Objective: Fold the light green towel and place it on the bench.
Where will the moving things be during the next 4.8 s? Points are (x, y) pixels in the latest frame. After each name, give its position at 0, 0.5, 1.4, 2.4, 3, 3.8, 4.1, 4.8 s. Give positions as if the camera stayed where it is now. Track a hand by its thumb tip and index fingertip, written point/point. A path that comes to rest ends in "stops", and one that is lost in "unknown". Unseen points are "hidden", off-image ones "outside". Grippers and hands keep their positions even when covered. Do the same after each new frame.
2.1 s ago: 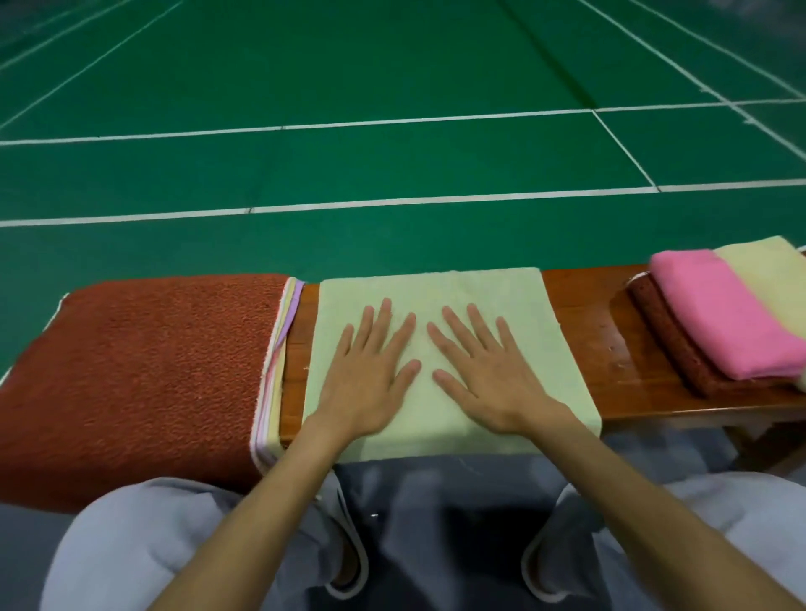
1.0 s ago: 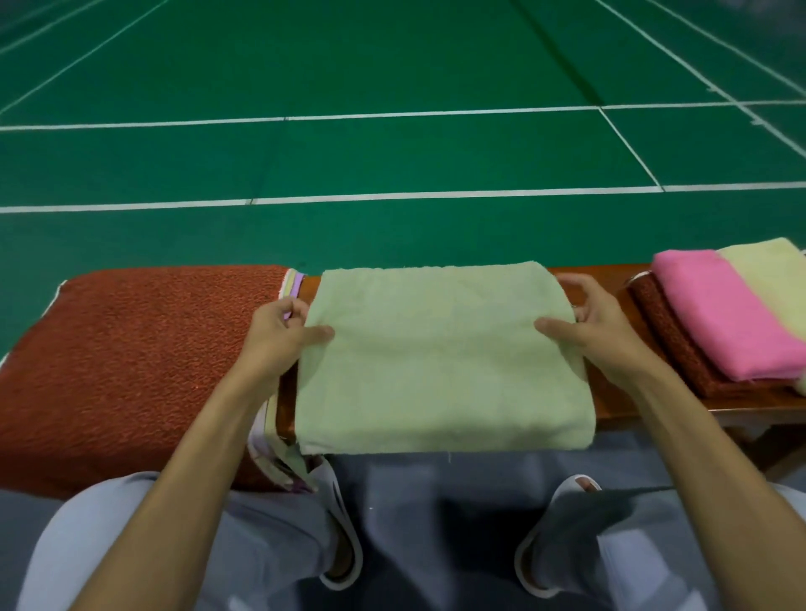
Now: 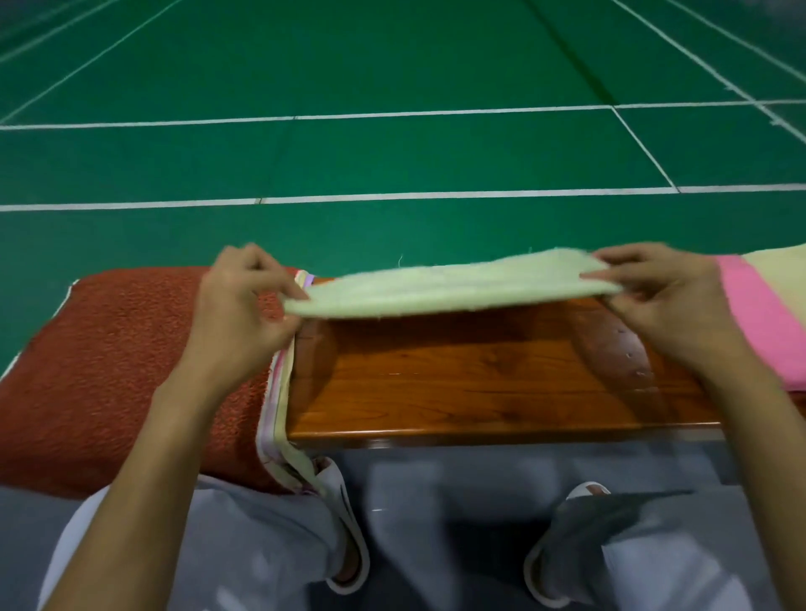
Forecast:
light green towel: (453, 287) (446, 346) (448, 347) (432, 344) (409, 344) (407, 344) (428, 343) (437, 366)
left hand: (305, 309)/(308, 297) (416, 334)/(406, 293) (419, 349)/(400, 299) (416, 343)/(425, 306) (381, 308)/(351, 262) (372, 347)/(361, 301) (428, 398)/(407, 318) (387, 391)/(399, 375)
right hand: (596, 292)/(587, 265) (488, 333)/(500, 293) (524, 327)/(562, 333) (464, 288)/(477, 247) (420, 330)/(434, 270) (448, 343)/(450, 299) (481, 351)/(482, 302) (492, 381)/(483, 380)

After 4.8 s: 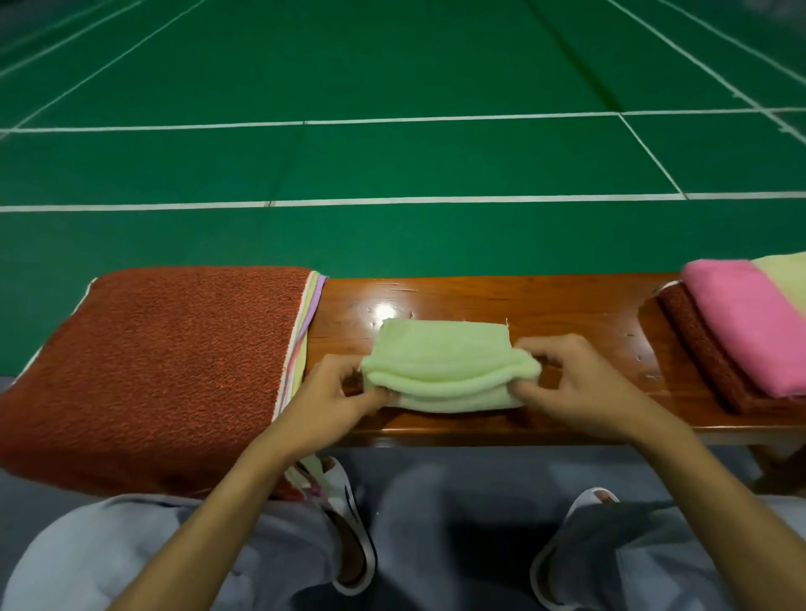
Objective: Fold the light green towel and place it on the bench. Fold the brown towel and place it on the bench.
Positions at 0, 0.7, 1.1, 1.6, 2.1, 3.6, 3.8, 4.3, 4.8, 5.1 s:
light green towel: (450, 365) (447, 347) (441, 350) (440, 349) (464, 349) (662, 341) stops
brown towel with orange leaf border: (173, 369) (173, 369) (173, 369) (173, 369) (173, 369) (173, 369) (173, 369) (190, 379) (195, 383) (317, 370)
left hand: (400, 390)/(412, 373) (410, 317)/(388, 290) (415, 350)/(410, 313) (392, 327)/(361, 335) (429, 332)/(410, 333) (505, 357)/(487, 287) (304, 313)/(303, 301) (66, 342)/(57, 351) (48, 301)/(52, 310) (212, 294)/(216, 303)
right hand: (505, 381)/(496, 379) (488, 308)/(511, 280) (464, 354)/(467, 311) (518, 318)/(518, 337) (518, 338)/(538, 334) (557, 324)/(556, 320) (410, 348)/(403, 336) (274, 327)/(295, 339) (302, 312)/(309, 314) (454, 274)/(467, 273)

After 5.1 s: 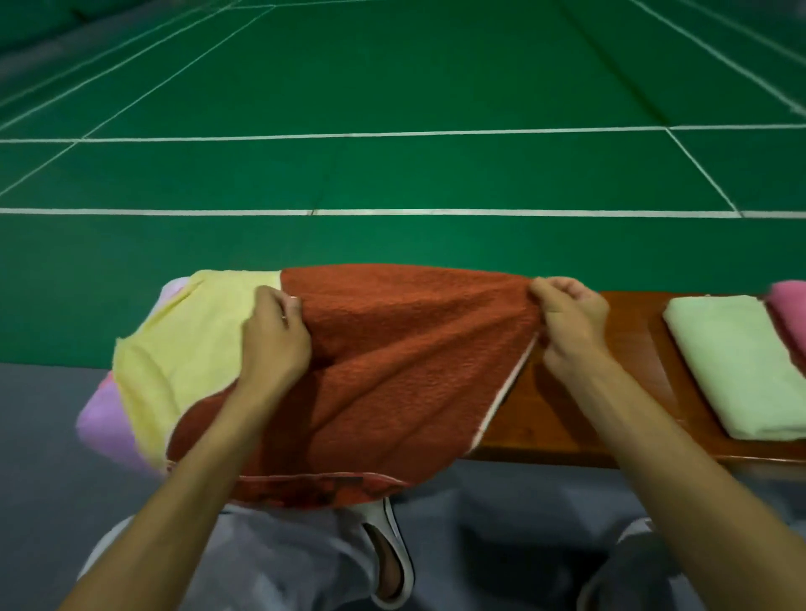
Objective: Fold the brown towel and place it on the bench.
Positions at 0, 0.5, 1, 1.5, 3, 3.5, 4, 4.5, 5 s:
brown towel with orange leaf border: (378, 378) (500, 386) (505, 389) (505, 389) (533, 325) (545, 289) (527, 387) (512, 382) (513, 382)
left hand: (288, 299)/(290, 307) (466, 361)/(410, 325) (490, 376)/(453, 322) (411, 356)/(392, 356) (391, 174)/(388, 171) (375, 322)/(368, 315) (412, 417)/(397, 423) (478, 373)/(468, 324) (420, 356)/(387, 345)
right hand: (525, 288)/(542, 287) (626, 333)/(625, 309) (568, 364)/(572, 315) (610, 354)/(641, 359) (717, 180)/(709, 174) (797, 319)/(776, 303) (720, 450)/(710, 452) (557, 371)/(559, 324) (622, 348)/(656, 340)

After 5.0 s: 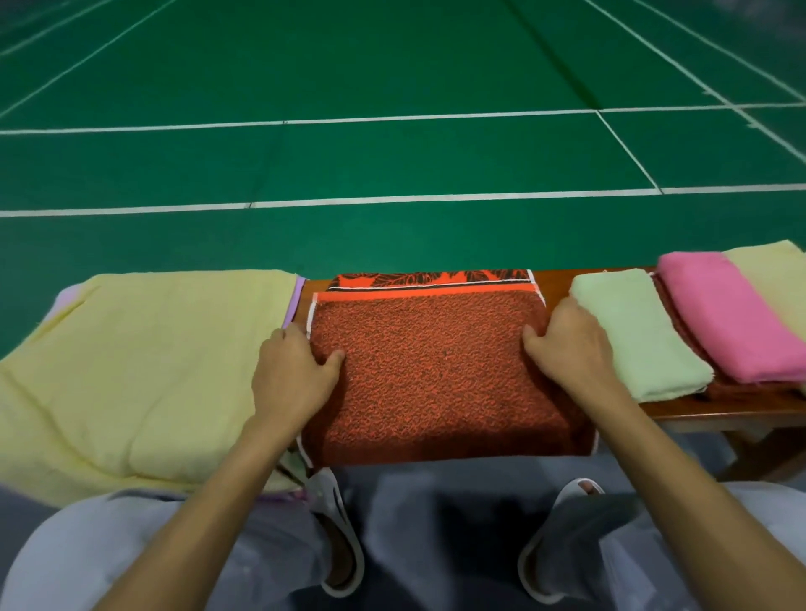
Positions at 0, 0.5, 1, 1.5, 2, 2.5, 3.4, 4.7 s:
brown towel with orange leaf border: (437, 365) (445, 366) (447, 354) (438, 240) (425, 342) (425, 340) (431, 340) (412, 338)
left hand: (338, 347)/(304, 339) (330, 333)/(322, 295) (294, 300)/(296, 293) (284, 249)/(271, 246) (318, 381)/(317, 382) (422, 344)/(408, 302) (441, 341)/(421, 299) (420, 324)/(414, 282)
right hand: (529, 324)/(560, 314) (547, 325)/(553, 260) (592, 289)/(582, 278) (594, 242)/(592, 214) (560, 376)/(555, 369) (431, 346)/(431, 302) (513, 312)/(535, 303) (401, 339)/(407, 286)

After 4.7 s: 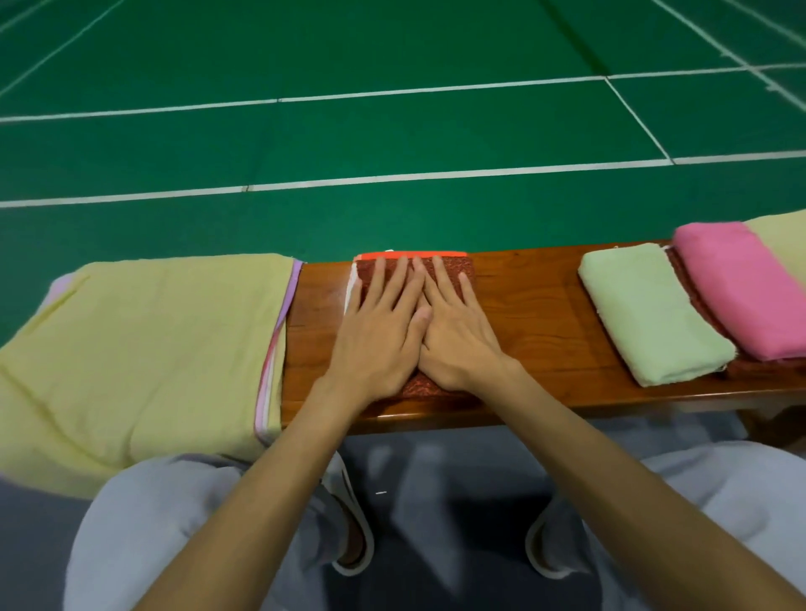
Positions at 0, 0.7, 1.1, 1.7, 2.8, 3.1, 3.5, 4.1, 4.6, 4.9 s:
brown towel with orange leaf border: (416, 321) (423, 326) (427, 350) (425, 324) (438, 315) (454, 310) (615, 231) outside outside outside
left hand: (423, 307)/(417, 262) (429, 357)/(414, 295) (384, 410)/(409, 370) (383, 285)/(360, 289) (425, 307)/(374, 320) (433, 313)/(422, 307) (630, 204)/(579, 194) outside outside outside
right hand: (404, 323)/(409, 267) (427, 346)/(432, 284) (478, 419)/(452, 376) (468, 291)/(493, 280) (483, 289)/(514, 287) (495, 300)/(524, 309) (707, 233)/(729, 188) outside outside outside

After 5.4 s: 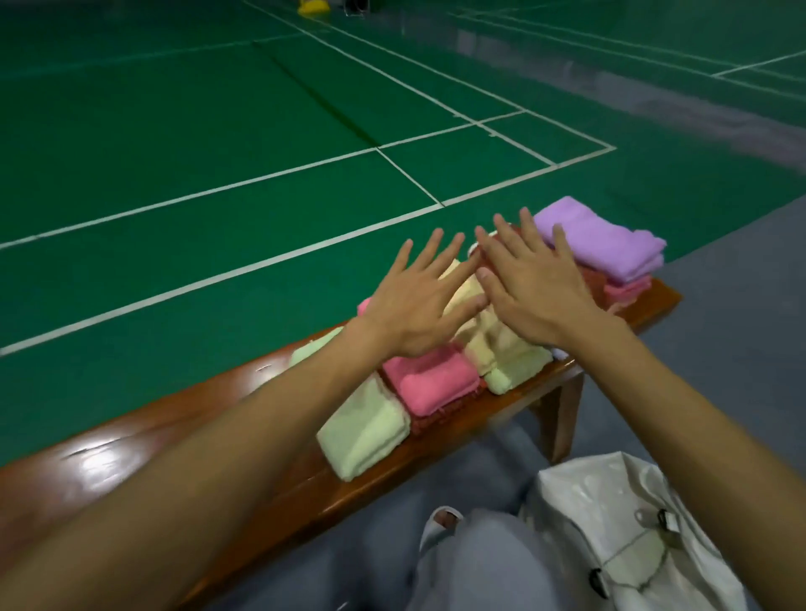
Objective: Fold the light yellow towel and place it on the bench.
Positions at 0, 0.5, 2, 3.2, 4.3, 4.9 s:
light yellow towel: outside outside (117, 547) (61, 583) outside (50, 560)
left hand: (482, 297)/(479, 246) outside (28, 563)/(12, 553) outside outside outside
right hand: (483, 267)/(482, 227) (17, 528)/(71, 450) (219, 432)/(241, 408) (207, 436)/(205, 385) (167, 311)/(178, 294) (244, 535)/(254, 545)

